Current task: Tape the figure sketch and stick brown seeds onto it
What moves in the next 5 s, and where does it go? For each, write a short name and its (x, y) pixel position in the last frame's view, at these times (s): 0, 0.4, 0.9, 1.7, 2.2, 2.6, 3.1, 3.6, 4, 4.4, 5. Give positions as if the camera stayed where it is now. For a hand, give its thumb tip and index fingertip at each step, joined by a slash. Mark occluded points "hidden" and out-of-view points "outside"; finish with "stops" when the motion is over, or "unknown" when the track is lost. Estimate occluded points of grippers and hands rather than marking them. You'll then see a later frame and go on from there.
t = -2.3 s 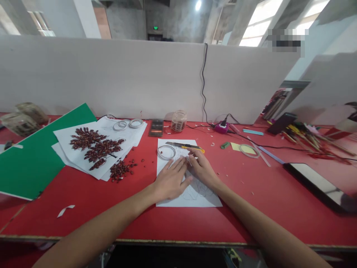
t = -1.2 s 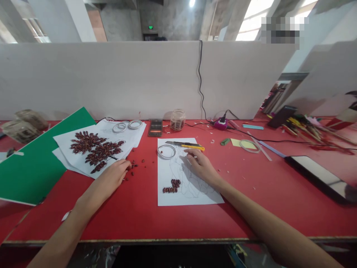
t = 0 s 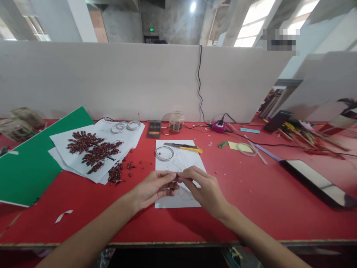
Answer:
brown seed: (177, 175) (174, 174) (175, 174) (178, 191) (175, 191) (176, 191) hidden hidden hidden hidden hidden
left hand: (179, 173)/(181, 178) (175, 173)/(173, 173) (176, 174)/(174, 167) (169, 166)/(170, 167) (167, 167)/(170, 168) (166, 167)/(169, 168) (174, 182)/(183, 175) (193, 173)/(190, 158) (191, 172)/(190, 159) (167, 160)/(171, 163) (136, 172)/(142, 176)
right hand: (183, 178)/(179, 180) (181, 172)/(176, 177) (179, 176)/(174, 175) (181, 192)/(180, 191) (179, 192)/(175, 190) (181, 192)/(178, 190) (182, 197)/(180, 199) (200, 163)/(196, 164) (198, 165)/(194, 166) (198, 165)/(193, 167) (196, 166)/(192, 169)

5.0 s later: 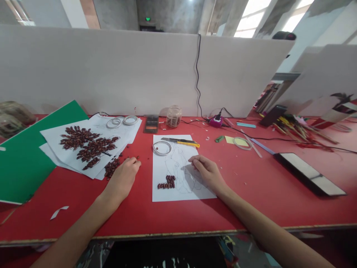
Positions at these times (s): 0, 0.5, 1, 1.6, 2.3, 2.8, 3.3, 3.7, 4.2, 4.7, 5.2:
brown seed: hidden hidden (154, 180) (155, 187) (157, 187) (158, 186) (158, 187) (157, 181) stops
left hand: (134, 167)/(140, 170) (127, 172)/(135, 176) (156, 182)/(158, 180) (155, 186)/(157, 192) (158, 183)/(157, 191) (159, 186)/(158, 179) (165, 184)/(160, 172) (163, 148)/(154, 161) (165, 154)/(157, 164) (161, 153)/(158, 163) (160, 148)/(156, 158)
right hand: (194, 160)/(190, 163) (194, 160)/(190, 163) (193, 161)/(189, 163) (193, 161)/(188, 164) (192, 162)/(188, 165) (192, 162)/(188, 165) (190, 155)/(186, 158) (182, 139)/(177, 141) (193, 143)/(189, 142) (186, 151)/(178, 149) (183, 155)/(178, 155)

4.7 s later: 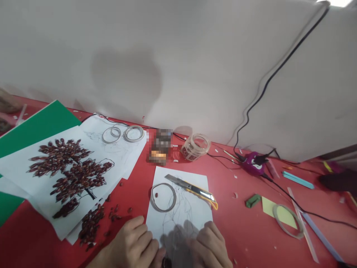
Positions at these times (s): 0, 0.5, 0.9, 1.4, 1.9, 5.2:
left hand: (158, 238)/(150, 252) (159, 234)/(149, 247) (159, 240)/(144, 252) (156, 229)/(143, 237) (149, 226)/(138, 234) unknown
right hand: (199, 246)/(188, 246) (194, 257)/(185, 253) (188, 255)/(180, 259) (184, 260)/(174, 264) (184, 258)/(176, 258) (172, 227)/(168, 214)

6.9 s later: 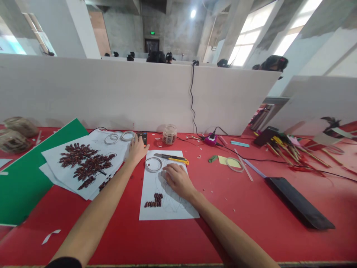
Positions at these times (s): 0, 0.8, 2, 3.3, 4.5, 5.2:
thin white tape roll: (153, 165) (141, 156) (152, 163) (154, 168) stops
white sheet with figure sketch: (166, 182) (166, 182) (166, 178) stops
left hand: (148, 145)/(143, 136) (141, 160)/(142, 160) (153, 166)/(159, 164) (158, 172)/(159, 170) (159, 175)/(157, 181) (158, 175)/(159, 175)
right hand: (168, 173)/(163, 170) (187, 163)/(183, 157) (163, 171)/(158, 162) (166, 172)/(164, 168) (162, 175)/(161, 172) (161, 174)/(161, 175)

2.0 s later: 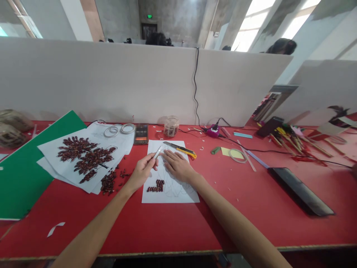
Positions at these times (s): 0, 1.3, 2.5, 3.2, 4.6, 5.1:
thin white tape roll: (156, 155) (157, 160) stops
left hand: (156, 158)/(161, 156) (161, 164)/(162, 163) (162, 167)/(160, 174) (162, 167)/(163, 168) stops
right hand: (166, 164)/(161, 154) (169, 164)/(167, 160) (165, 167)/(164, 164) (164, 167)/(164, 167) (166, 165)/(166, 166) (164, 167)/(163, 165)

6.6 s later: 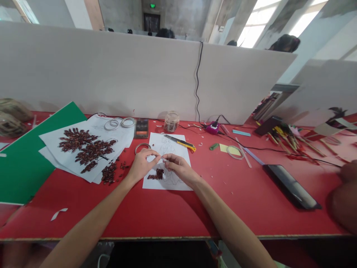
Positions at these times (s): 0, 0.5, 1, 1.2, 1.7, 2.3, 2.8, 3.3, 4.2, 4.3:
short strip of tape: (162, 157) (163, 164) (171, 164) (175, 169) (172, 179) stops
left hand: (160, 156)/(160, 158) (158, 155)/(158, 157) (155, 152)/(156, 153) (154, 157)/(157, 158) (155, 186)/(161, 184) (156, 186)/(162, 184) (154, 185)/(165, 178) (154, 185)/(164, 176) (155, 186)/(163, 183) (155, 186)/(162, 184)
right hand: (165, 164)/(162, 158) (168, 157)/(167, 153) (174, 153)/(175, 156) (179, 163)/(179, 165) (179, 177)/(177, 180) stops

